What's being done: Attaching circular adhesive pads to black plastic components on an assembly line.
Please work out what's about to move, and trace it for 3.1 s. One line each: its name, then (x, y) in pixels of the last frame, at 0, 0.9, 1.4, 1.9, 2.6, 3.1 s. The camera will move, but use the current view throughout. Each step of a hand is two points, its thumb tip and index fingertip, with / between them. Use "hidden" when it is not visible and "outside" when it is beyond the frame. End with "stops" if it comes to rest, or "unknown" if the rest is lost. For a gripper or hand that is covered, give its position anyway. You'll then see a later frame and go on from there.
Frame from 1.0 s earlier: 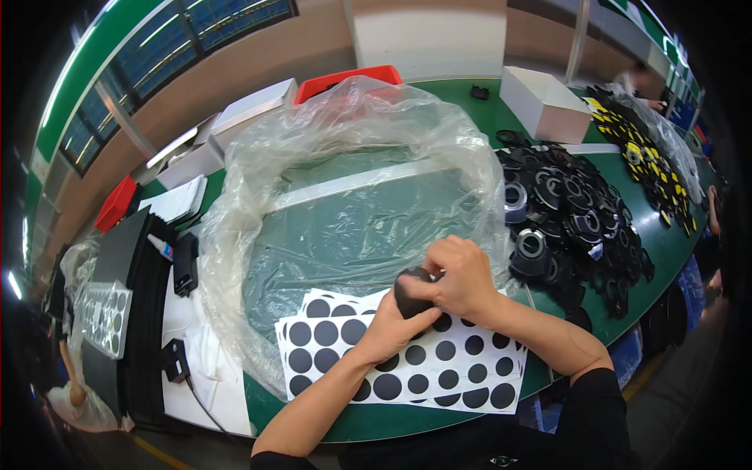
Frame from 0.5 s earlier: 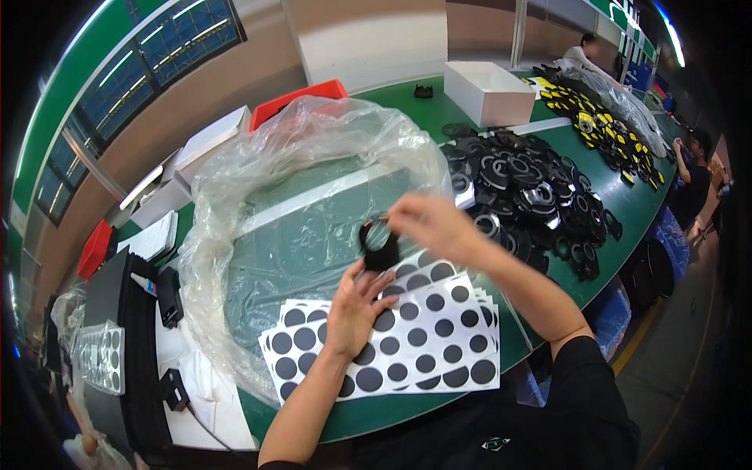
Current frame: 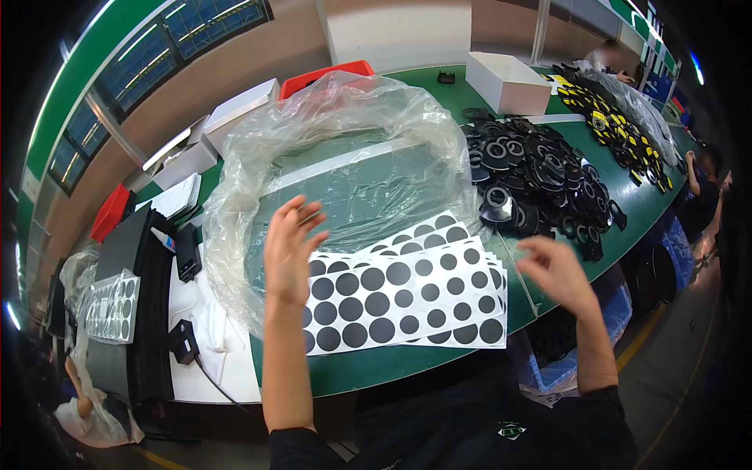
black plastic component: (468, 225) (559, 271) (559, 271) (559, 271) hidden hidden
stack of white sheets with black circular pads: (397, 294) (388, 285) (402, 271) (423, 284) (186, 182) hidden
left hand: (288, 212)/(303, 198) (304, 301)/(293, 290) (303, 304)/(242, 246) (336, 340)/(329, 322) (164, 302)/(166, 295) (102, 227)/(103, 221)
right hand: (522, 269)/(522, 248) (470, 283)/(493, 241) (480, 276)/(484, 259) (498, 304)/(522, 233) (499, 286)/(504, 261) (625, 273)/(639, 212)

